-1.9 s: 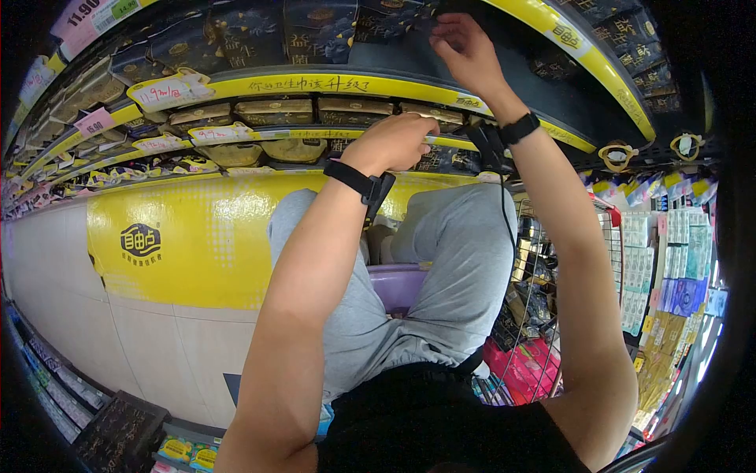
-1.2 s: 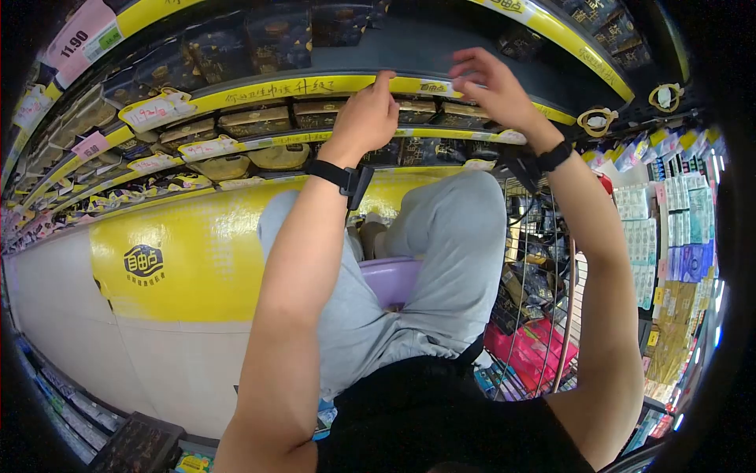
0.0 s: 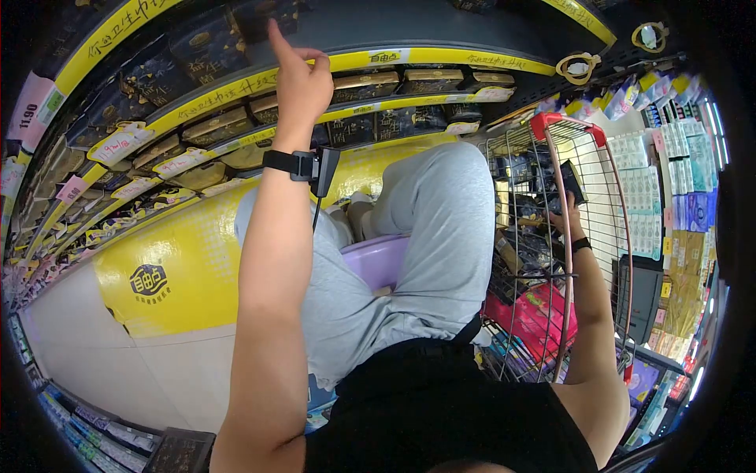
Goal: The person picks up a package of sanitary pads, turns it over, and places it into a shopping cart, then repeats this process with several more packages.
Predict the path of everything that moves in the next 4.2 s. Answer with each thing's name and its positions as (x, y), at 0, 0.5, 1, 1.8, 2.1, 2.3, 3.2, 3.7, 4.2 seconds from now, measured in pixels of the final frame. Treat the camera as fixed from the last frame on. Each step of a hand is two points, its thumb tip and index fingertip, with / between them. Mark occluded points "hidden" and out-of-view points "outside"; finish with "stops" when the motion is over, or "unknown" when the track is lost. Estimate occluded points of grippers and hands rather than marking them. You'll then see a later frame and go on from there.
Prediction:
navy and gold sanitary pad package: (571, 186) (570, 180) (579, 189) (385, 95) (315, 59) (306, 61) (340, 51) (337, 54) (334, 44)
left hand: (320, 56)/(269, 25) (317, 55)/(266, 22) (318, 52)/(268, 16) (304, 53)/(263, 30) (280, 53)/(300, 52) (299, 65)/(282, 51) (281, 51)/(299, 44) (270, 57)/(302, 49) (317, 81)/(303, 25)
right hand: (547, 213)/(573, 189) (565, 199)/(580, 181) (585, 195)/(597, 188) (473, 91)/(438, 51) (368, 58)/(340, 38) (348, 61)/(346, 27) (365, 43)/(374, 12) (406, 28)/(374, 25) (360, 53)/(328, 60)

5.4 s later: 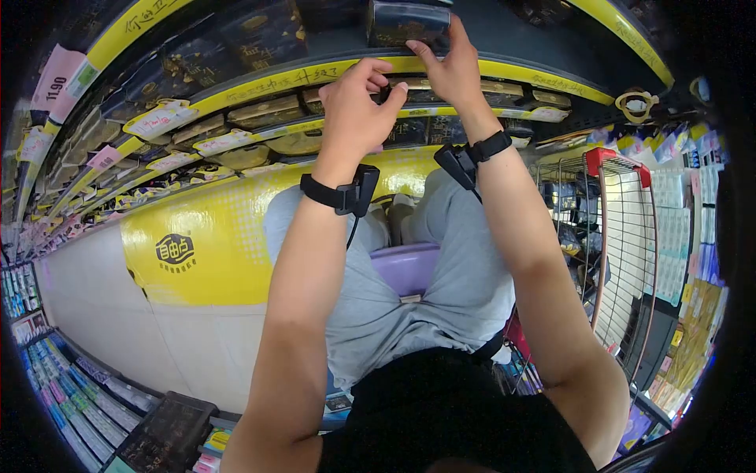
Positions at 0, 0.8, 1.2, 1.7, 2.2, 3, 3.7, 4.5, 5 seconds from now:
navy and gold sanitary pad package: (409, 26) (336, 28) (334, 28) (334, 15) stops
navy and gold sanitary pad package: hidden hidden hidden hidden hidden hidden (546, 234) (512, 134) (351, 119)
left hand: (402, 88)/(387, 72) (373, 76)/(310, 47) (374, 75)/(315, 39) (391, 75)/(332, 33) (481, 79)/(473, 71) (510, 82)/(502, 76) (534, 117)/(529, 108) (466, 47)/(507, 54) (302, 71)/(337, 47)
right hand: (413, 42)/(432, 17) (365, 36)/(381, 12) (368, 43)/(373, 19) (389, 46)/(393, 15) (458, 69)/(462, 56) (603, 226)/(600, 228) (549, 241)/(555, 237) (534, 204)/(539, 75) (369, 167)/(366, 63)

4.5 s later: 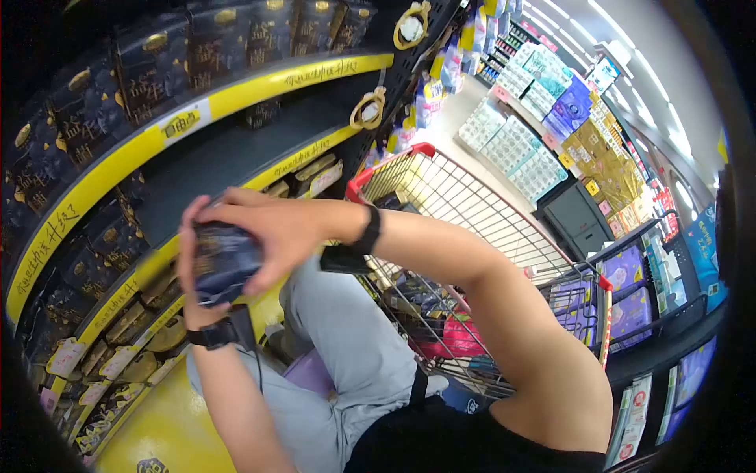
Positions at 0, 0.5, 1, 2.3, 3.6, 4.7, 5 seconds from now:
navy and gold sanitary pad package: (224, 260) (155, 311) (170, 244) (170, 233) (202, 225) (199, 224) (191, 223)
left hand: (170, 229)/(205, 202) (114, 297)/(127, 265) (189, 238)/(139, 230) (175, 230)/(167, 219) (200, 234)/(184, 218) (220, 242)/(174, 226) (212, 239)/(171, 224)
right hand: (260, 292)/(206, 214) (186, 334)/(138, 274) (197, 245)/(186, 225) (209, 220)/(181, 204) (218, 188)/(204, 193) (205, 228)/(192, 217) (205, 205)/(198, 200)

